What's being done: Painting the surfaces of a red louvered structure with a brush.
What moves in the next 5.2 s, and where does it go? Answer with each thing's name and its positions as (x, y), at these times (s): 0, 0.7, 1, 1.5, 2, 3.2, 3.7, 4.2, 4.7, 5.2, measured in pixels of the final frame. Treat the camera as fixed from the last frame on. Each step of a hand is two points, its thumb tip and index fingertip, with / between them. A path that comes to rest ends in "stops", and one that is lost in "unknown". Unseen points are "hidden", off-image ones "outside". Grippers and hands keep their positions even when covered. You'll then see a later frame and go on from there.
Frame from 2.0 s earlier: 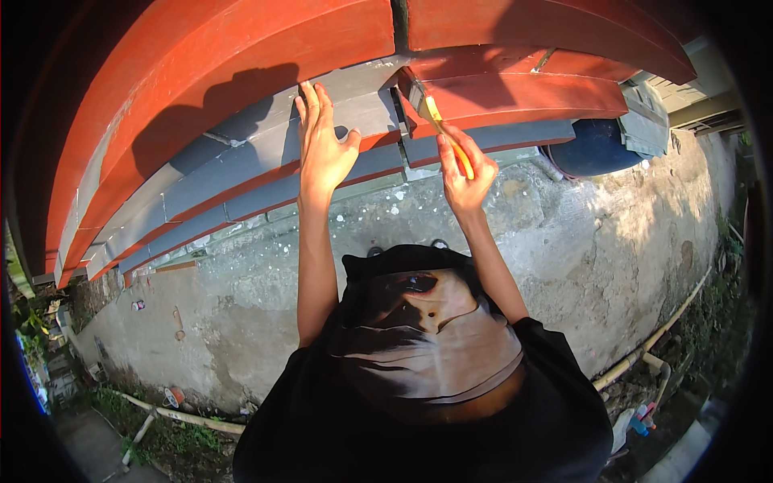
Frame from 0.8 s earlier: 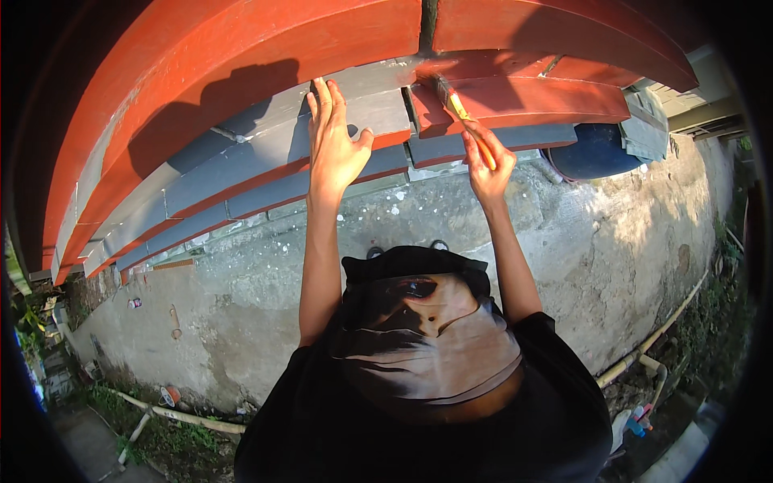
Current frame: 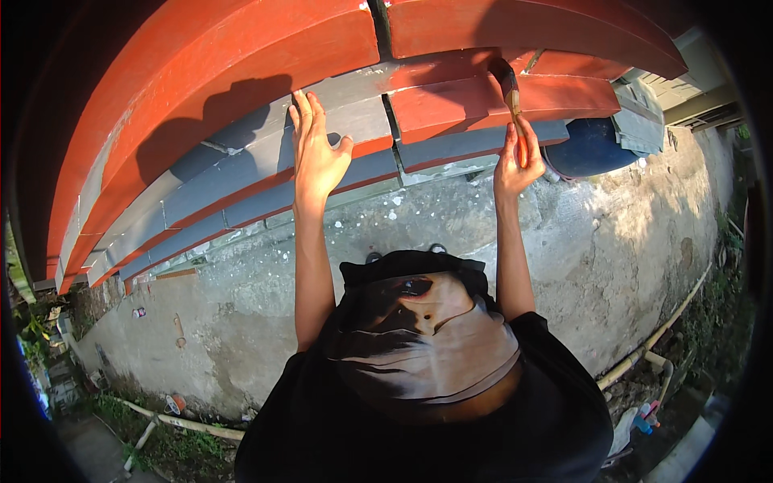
paintbrush with orange and yellow handle: (516, 111) (506, 110) (485, 119) (549, 107) (507, 117) (476, 88) (518, 87) (494, 98) (474, 93) (265, 242)
right hand: (508, 127)/(515, 116) (506, 125)/(509, 112) (487, 139)/(490, 126) (550, 129)/(553, 120) (510, 136)/(512, 118) (492, 71)/(485, 71) (530, 72)/(524, 77) (514, 88)/(507, 89) (468, 95)/(467, 85) (278, 261)/(263, 256)

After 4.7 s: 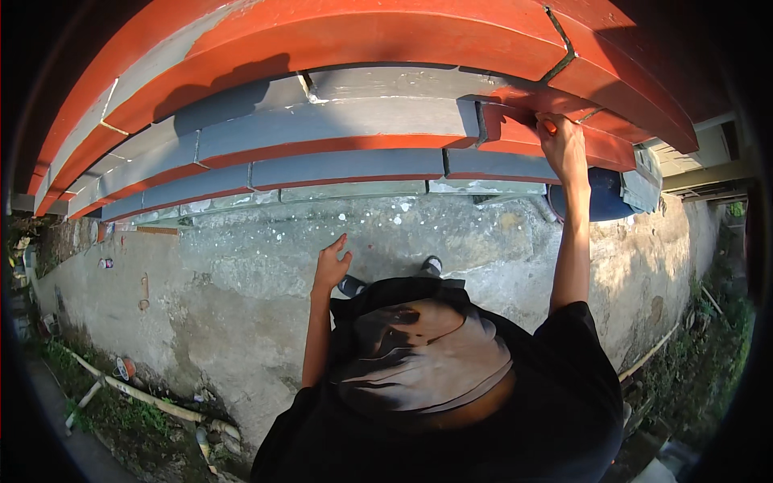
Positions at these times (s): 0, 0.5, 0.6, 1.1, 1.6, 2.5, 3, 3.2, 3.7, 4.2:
paintbrush with orange and yellow handle: (547, 124) (322, 201) (297, 228) (296, 216) (174, 237) (122, 239) (119, 219) stops
left hand: (348, 252)/(344, 233) (289, 337)/(294, 338) (280, 327)/(284, 328) (253, 352)/(264, 353) (235, 355)/(243, 355) (135, 308)/(136, 310) (129, 229)/(122, 222) (132, 218)/(124, 211) stops
right hand: (543, 125)/(543, 116) (329, 226)/(315, 216) (305, 247)/(293, 243) (289, 219)/(293, 215) (173, 245)/(176, 242) (121, 241)/(122, 239) (119, 223)/(118, 218) stops

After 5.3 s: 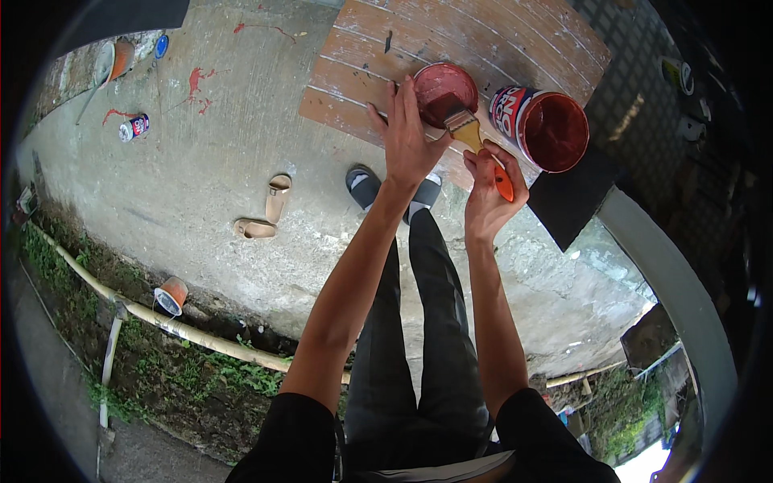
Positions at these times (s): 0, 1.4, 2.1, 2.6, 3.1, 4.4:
paintbrush with orange and yellow handle: (476, 145) (465, 139) (466, 141) (464, 140) (468, 146) (444, 131)
left hand: (451, 135)/(407, 78) (447, 136)/(405, 72) (453, 131)/(401, 76) (456, 130)/(400, 76) (454, 128)/(399, 76) (440, 130)/(398, 64)
right hand: (486, 153)/(486, 145) (459, 152)/(467, 142) (464, 154)/(472, 141) (461, 152)/(470, 137) (467, 158)/(473, 145) (457, 156)/(443, 142)

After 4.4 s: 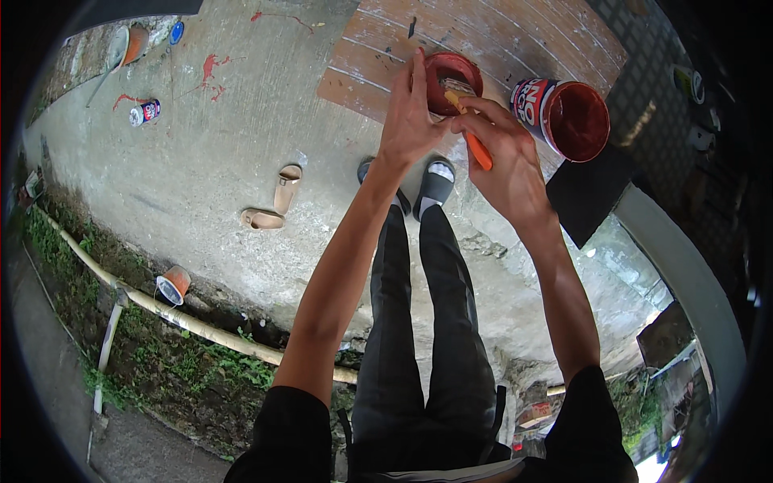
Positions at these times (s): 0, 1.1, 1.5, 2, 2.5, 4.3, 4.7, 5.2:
paintbrush with orange and yellow handle: (464, 116) (524, 179) (514, 331) (443, 390) (438, 401) (653, 390) (690, 391) (696, 390)
left hand: (457, 119)/(418, 50) (352, 228)/(309, 206) (313, 292)/(309, 283) (326, 295)/(337, 279) (502, 328)/(486, 316) (694, 391)/(702, 392) (705, 389)/(710, 389) (705, 382)/(711, 384)
right hand: (476, 142)/(463, 127) (568, 224)/(550, 201) (530, 349)/(524, 343) (441, 401)/(439, 395) (439, 407)/(439, 402) (647, 398)/(650, 392) (687, 393)/(689, 390) (695, 389)/(697, 391)

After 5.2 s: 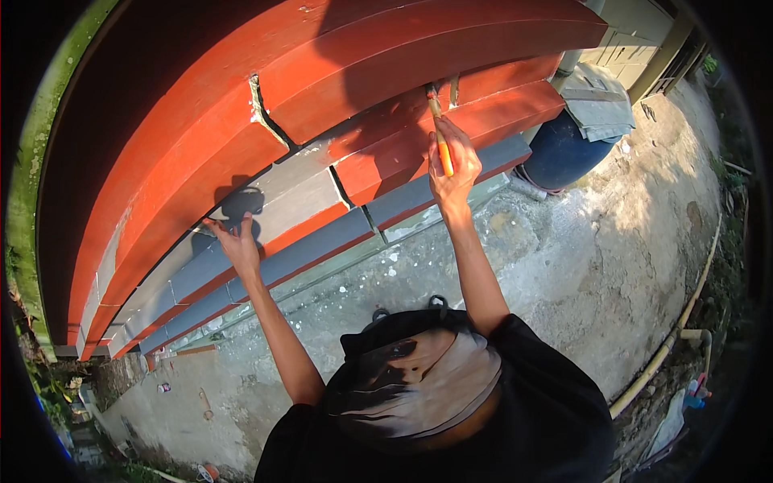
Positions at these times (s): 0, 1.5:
paintbrush with orange and yellow handle: (440, 130) (383, 151)
right hand: (437, 137)/(442, 121) (385, 163)/(386, 151)

